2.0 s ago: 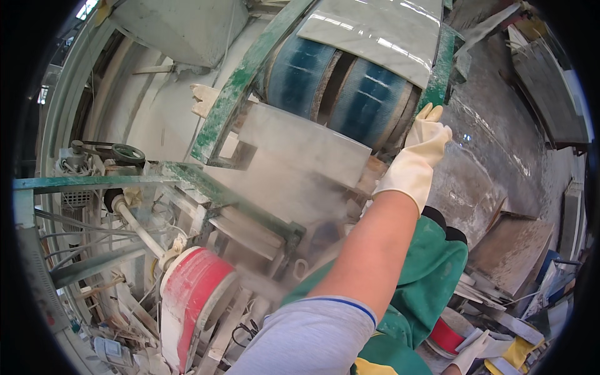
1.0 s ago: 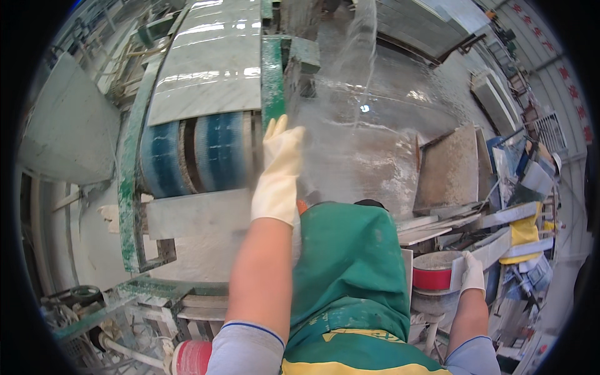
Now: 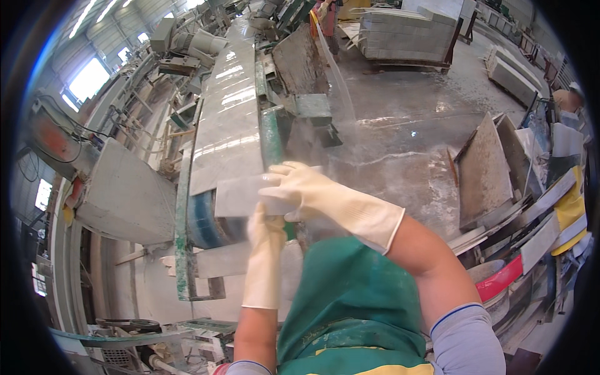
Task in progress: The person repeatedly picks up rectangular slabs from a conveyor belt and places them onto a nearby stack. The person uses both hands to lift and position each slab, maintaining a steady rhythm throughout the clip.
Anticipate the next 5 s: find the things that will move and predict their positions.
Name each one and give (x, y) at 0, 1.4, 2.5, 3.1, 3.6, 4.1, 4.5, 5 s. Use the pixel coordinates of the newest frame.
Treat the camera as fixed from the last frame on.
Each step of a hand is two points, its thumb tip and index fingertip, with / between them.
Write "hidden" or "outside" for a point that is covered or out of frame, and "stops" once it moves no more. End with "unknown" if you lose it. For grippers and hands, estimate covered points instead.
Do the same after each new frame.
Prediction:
rectangular grey marble slab: (251, 196) (228, 201) (230, 191) (224, 184) stops
rectangular grey marble slab: (539, 244) (539, 244) (539, 244) (533, 246) (522, 258) (536, 246) (390, 167) (220, 215)
left hand: (259, 202)/(265, 197) (225, 197)/(229, 199) (227, 198)/(235, 199) (278, 194)/(266, 178) (291, 199)/(291, 183) (303, 200)/(300, 185) (317, 188)/(321, 181) (217, 219)/(221, 218)
right hand: (292, 209)/(267, 188) (443, 227)/(444, 209) (455, 239)/(457, 225) (514, 254)/(525, 256) (498, 255)/(522, 262) (518, 257)/(529, 251) (412, 212)/(416, 172) (309, 206)/(296, 178)

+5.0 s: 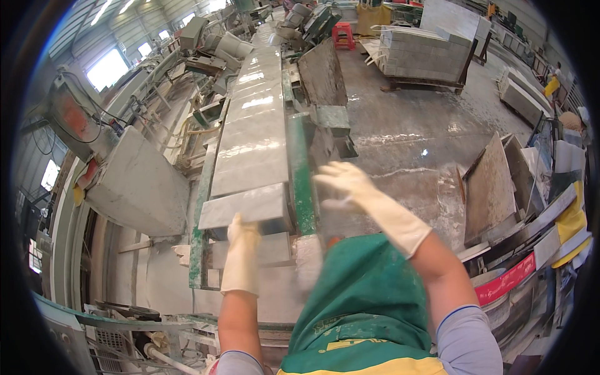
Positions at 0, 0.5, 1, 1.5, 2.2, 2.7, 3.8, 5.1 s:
rectangular grey marble slab: (244, 207) (251, 202) (248, 202) (247, 202) (244, 203) (251, 184) stops
rectangular grey marble slab: (547, 247) (547, 247) (547, 247) (547, 247) (547, 247) (540, 250) (535, 248) (528, 262)
left hand: (237, 212)/(241, 212) (248, 209)/(248, 210) (242, 206)/(244, 208) (239, 205)/(242, 206) (239, 209)/(245, 212) (308, 205)/(310, 186) (317, 206)/(318, 196) (313, 205)/(315, 194)
right hand: (331, 204)/(321, 177) (500, 236)/(505, 223) (515, 262)/(522, 254) (511, 265)/(519, 257) (505, 265)/(514, 258) (518, 257)/(527, 258) (515, 262)/(524, 261) (505, 267)/(515, 265)

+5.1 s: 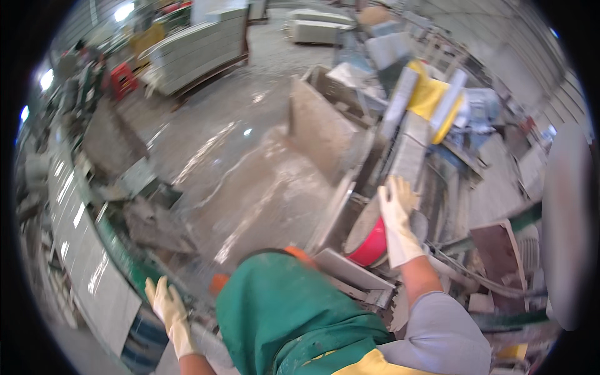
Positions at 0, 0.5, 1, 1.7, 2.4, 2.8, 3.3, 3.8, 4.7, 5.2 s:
rectangular grey marble slab: (405, 173) (406, 158) (407, 163) (405, 169) (402, 175) (401, 178) (401, 186) (403, 185) (131, 330) (134, 328)
left hand: (170, 290)/(163, 279) (176, 284)/(172, 276) (175, 285)/(171, 277) (175, 283)/(171, 277) (176, 284)/(172, 276) (176, 284)/(172, 276) (176, 282)/(173, 276) (177, 278)/(175, 272) (147, 321)/(147, 312) (138, 335)/(141, 331)
right hand: (383, 189)/(393, 178) (392, 176)/(399, 166) (390, 177)/(397, 165) unknown

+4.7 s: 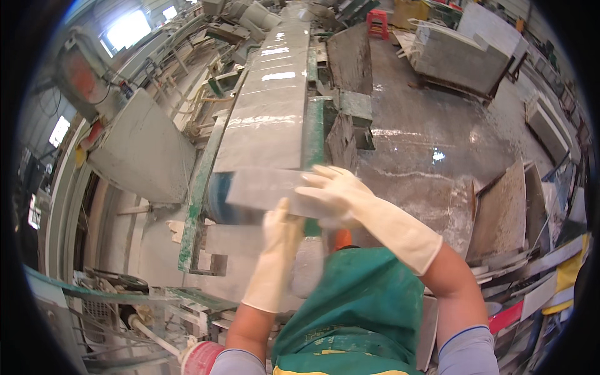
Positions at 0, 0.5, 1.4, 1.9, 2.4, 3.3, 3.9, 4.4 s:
rectangular grey marble slab: (274, 191) (251, 187) (254, 185) (252, 182) (252, 177) (259, 170) stops
rectangular grey marble slab: (538, 297) (538, 297) (538, 297) (538, 297) (538, 296) (528, 302) (518, 310) (518, 309)
left hand: (284, 199)/(291, 194) (245, 193)/(249, 193) (250, 184)/(254, 195) (244, 185)/(247, 193) (265, 198)/(259, 190) (314, 194)/(316, 178) stops
right hand: (331, 220)/(305, 188) (469, 234)/(472, 217) (465, 262)/(471, 251) (473, 271)/(477, 260) (520, 294)/(529, 295) (522, 300)/(531, 300) (524, 298)/(533, 299) (516, 301)/(527, 302)

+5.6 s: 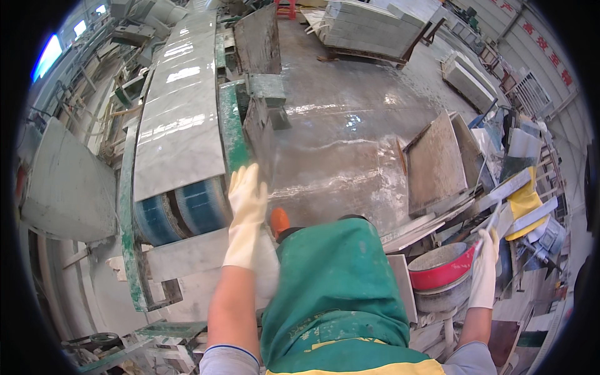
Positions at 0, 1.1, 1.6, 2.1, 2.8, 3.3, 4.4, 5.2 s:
rectangular grey marble slab: (488, 232) (183, 207) (179, 205) (178, 201) (179, 196) (174, 195) (176, 190) (182, 180)
left hand: (262, 183)/(255, 165) (167, 218)/(169, 215) (165, 213)/(168, 211) (163, 211)/(167, 211) (186, 212)/(181, 171) (182, 214)/(177, 172) (183, 207)/(180, 166) (189, 174)/(182, 158)
right hand: (479, 232)/(487, 226) (401, 184)/(400, 164) (478, 238)/(485, 233) (472, 241)/(479, 238) (485, 233)/(492, 235) (484, 233)/(491, 233) (479, 235)/(486, 234) (475, 235)/(483, 233)

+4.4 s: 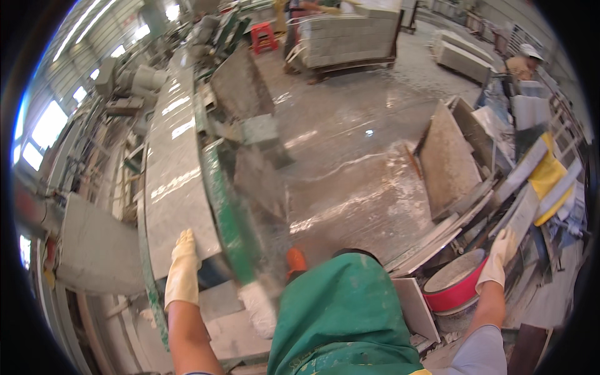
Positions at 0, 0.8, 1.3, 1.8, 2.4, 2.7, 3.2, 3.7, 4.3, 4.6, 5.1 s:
rectangular grey marble slab: (517, 225) (515, 227) (505, 240) (503, 242) (501, 246) (505, 242) (475, 202) (193, 272) (193, 266) stops
left hand: (197, 264)/(187, 229) (193, 237)/(185, 223) (250, 248)/(247, 230) (258, 250)/(255, 234) (268, 246)/(264, 233) (267, 243)/(266, 235) (269, 240)/(266, 232) (213, 268)/(207, 258) (195, 271)/(191, 270) (193, 269)/(189, 268) (197, 272)/(195, 269)
right hand: (504, 231)/(511, 227) (498, 233)/(507, 227) (503, 223)/(513, 217) (500, 229)/(511, 224) (486, 244)/(505, 240) (486, 243)/(505, 237) (469, 232)/(485, 202) (265, 275)/(223, 257) (424, 199)/(422, 181) (458, 213)/(459, 196) (451, 222)/(451, 207)

